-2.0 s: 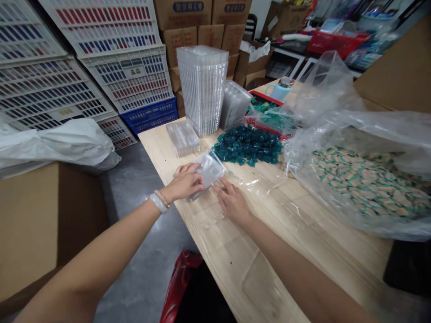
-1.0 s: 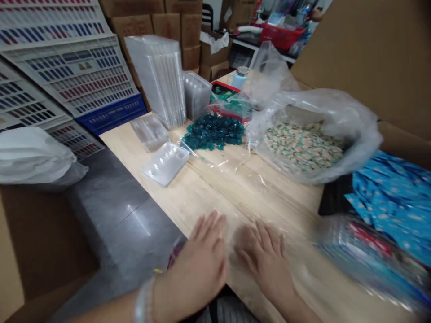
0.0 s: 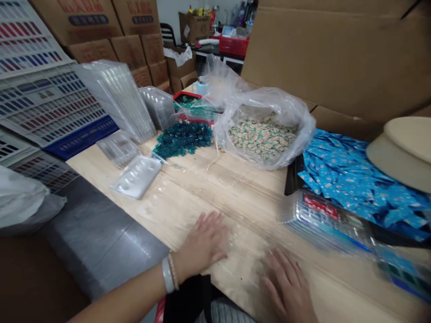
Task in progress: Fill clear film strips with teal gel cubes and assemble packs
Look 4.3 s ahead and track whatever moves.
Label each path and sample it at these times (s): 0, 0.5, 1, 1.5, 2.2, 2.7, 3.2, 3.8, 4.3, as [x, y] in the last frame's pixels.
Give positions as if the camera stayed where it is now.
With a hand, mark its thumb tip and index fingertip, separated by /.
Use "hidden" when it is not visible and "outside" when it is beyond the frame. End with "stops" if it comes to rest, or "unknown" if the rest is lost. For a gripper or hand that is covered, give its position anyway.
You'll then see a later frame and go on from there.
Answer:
clear blister tray: [212, 238] [193, 170] [244, 177] stops
clear blister tray: [276, 274] [244, 245] stops
teal gel cube: hidden hidden hidden hidden [217, 181] [238, 196] [250, 191] [254, 175] [251, 173]
left hand: [219, 250]/[222, 223] [182, 164]/[182, 157] [186, 151]/[187, 147] [175, 134]/[180, 138] [213, 182]/[218, 179] [236, 195]/[239, 198] [250, 188]/[250, 193] [239, 185]/[236, 185] [236, 188]/[233, 188]
right hand: [267, 276]/[267, 254] [202, 155]/[197, 155] [195, 138]/[193, 136] [191, 131]/[189, 130] [217, 179]/[216, 179] [237, 196]/[234, 193] [252, 196]/[250, 184] [256, 177]/[254, 174] [254, 174]/[252, 173]

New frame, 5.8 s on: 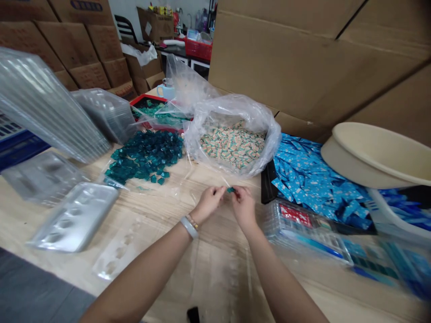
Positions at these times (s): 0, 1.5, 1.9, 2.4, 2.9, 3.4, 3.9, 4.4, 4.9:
teal gel cube: hidden [223, 202] [223, 212] [225, 215] [225, 205] [224, 194] stops
teal gel cube: hidden hidden hidden hidden hidden hidden [219, 211] [224, 217] [226, 221]
left hand: [225, 190]/[224, 198] [222, 203]/[225, 197] [225, 207]/[228, 202] [225, 215]/[231, 209] [226, 204]/[225, 213] [213, 203]/[217, 204] [220, 211]/[222, 204] [221, 214]/[225, 210] [224, 214]/[226, 212]
right hand: [232, 194]/[229, 188] [226, 205]/[224, 204] [227, 209]/[226, 212] [229, 217]/[227, 221] [229, 208]/[225, 202] [223, 194]/[222, 193] [220, 212]/[219, 212] [226, 220]/[225, 224] [226, 222]/[223, 225]

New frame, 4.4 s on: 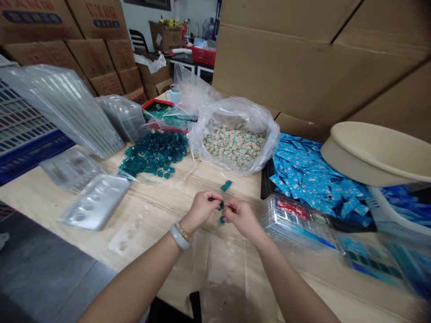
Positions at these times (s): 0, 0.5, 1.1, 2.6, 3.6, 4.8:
teal gel cube: [222, 205] [222, 209] [220, 211] [220, 190] stops
teal gel cube: [222, 220] [222, 220] [222, 220] [222, 220] [231, 214] [216, 197]
left hand: [219, 204]/[223, 200] [222, 204]/[224, 202] [230, 213]/[229, 212] [214, 204]/[218, 194] [233, 216]/[233, 214] [195, 187]/[197, 192]
right hand: [224, 209]/[223, 212] [224, 211]/[221, 213] [230, 217]/[227, 217] [225, 193]/[220, 188] [233, 217]/[226, 209] [217, 200]/[214, 194]

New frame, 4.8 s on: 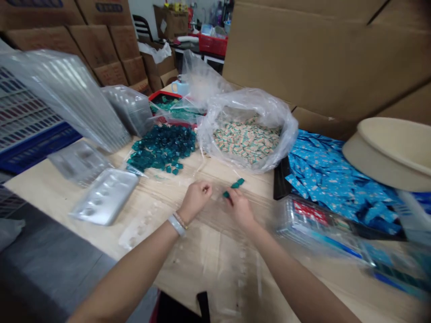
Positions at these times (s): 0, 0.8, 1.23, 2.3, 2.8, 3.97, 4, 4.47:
teal gel cube: hidden [170, 170] [199, 182] [236, 231] [236, 232] [221, 200] [220, 199] [225, 198]
left hand: [207, 184]/[208, 189] [166, 164]/[169, 164] [204, 184]/[203, 183] [242, 234]/[243, 235] [236, 239]/[241, 231] [208, 208]/[215, 200] [208, 208]/[214, 200] [216, 198]/[223, 197]
right hand: [229, 198]/[225, 192] [174, 160]/[176, 160] [204, 184]/[199, 179] [247, 240]/[244, 235] [245, 240]/[236, 236] [221, 200]/[218, 200] [221, 200]/[218, 200] [227, 200]/[221, 198]

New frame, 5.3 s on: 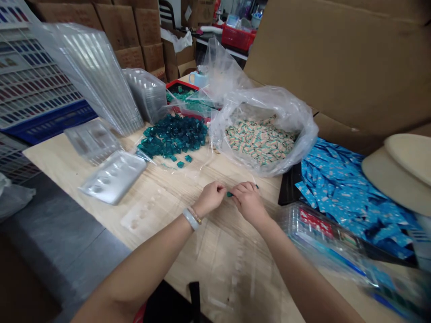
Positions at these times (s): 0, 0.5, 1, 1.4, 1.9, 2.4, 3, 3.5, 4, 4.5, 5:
teal gel cube: hidden [215, 198] [223, 215] [223, 231] [219, 252] [202, 250] [187, 206] [188, 202] stops
left hand: [226, 192]/[227, 194] [216, 200]/[223, 192] [220, 213]/[227, 199] [218, 226]/[226, 213] [218, 240]/[226, 223] [203, 243]/[211, 237] [184, 227]/[190, 214] [179, 210]/[182, 198] [187, 173]/[189, 181] [179, 232]/[186, 220] [180, 231]/[186, 218]
right hand: [232, 195]/[228, 195] [230, 201]/[227, 195] [227, 215]/[223, 216] [220, 229]/[223, 232] [220, 243]/[221, 246] [210, 243]/[209, 246] [194, 205]/[191, 205] [198, 204]/[196, 191] [188, 179]/[182, 173] [188, 215]/[189, 213] [192, 214]/[186, 215]

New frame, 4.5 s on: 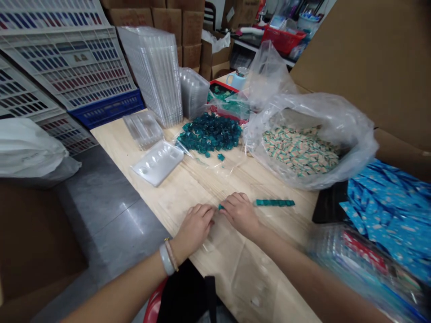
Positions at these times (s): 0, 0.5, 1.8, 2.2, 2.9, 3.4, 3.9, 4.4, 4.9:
teal gel cube: [221, 207] [221, 210] [231, 228] stops
teal gel cube: hidden hidden [211, 151] [227, 201] [220, 227] stops
teal gel cube: hidden hidden [194, 165] [203, 207] [205, 216] [209, 225] [212, 227] stops
teal gel cube: hidden hidden hidden hidden hidden hidden hidden [196, 147] [215, 174]
teal gel cube: hidden hidden hidden hidden hidden hidden hidden [207, 148] [212, 171]
left hand: [211, 223]/[218, 213] [212, 222]/[218, 212] [202, 161]/[200, 170] [208, 205]/[208, 207] [207, 216]/[209, 221] [199, 237]/[206, 226] [196, 182]/[203, 177] [199, 149]/[198, 152] [221, 179]/[219, 177]
right hand: [221, 209]/[221, 207] [225, 209]/[218, 209] [214, 151]/[213, 149] [225, 202]/[224, 196] [215, 231]/[211, 218] [212, 228]/[209, 229] [212, 197]/[210, 185] [207, 148]/[205, 149] [220, 182]/[222, 179]

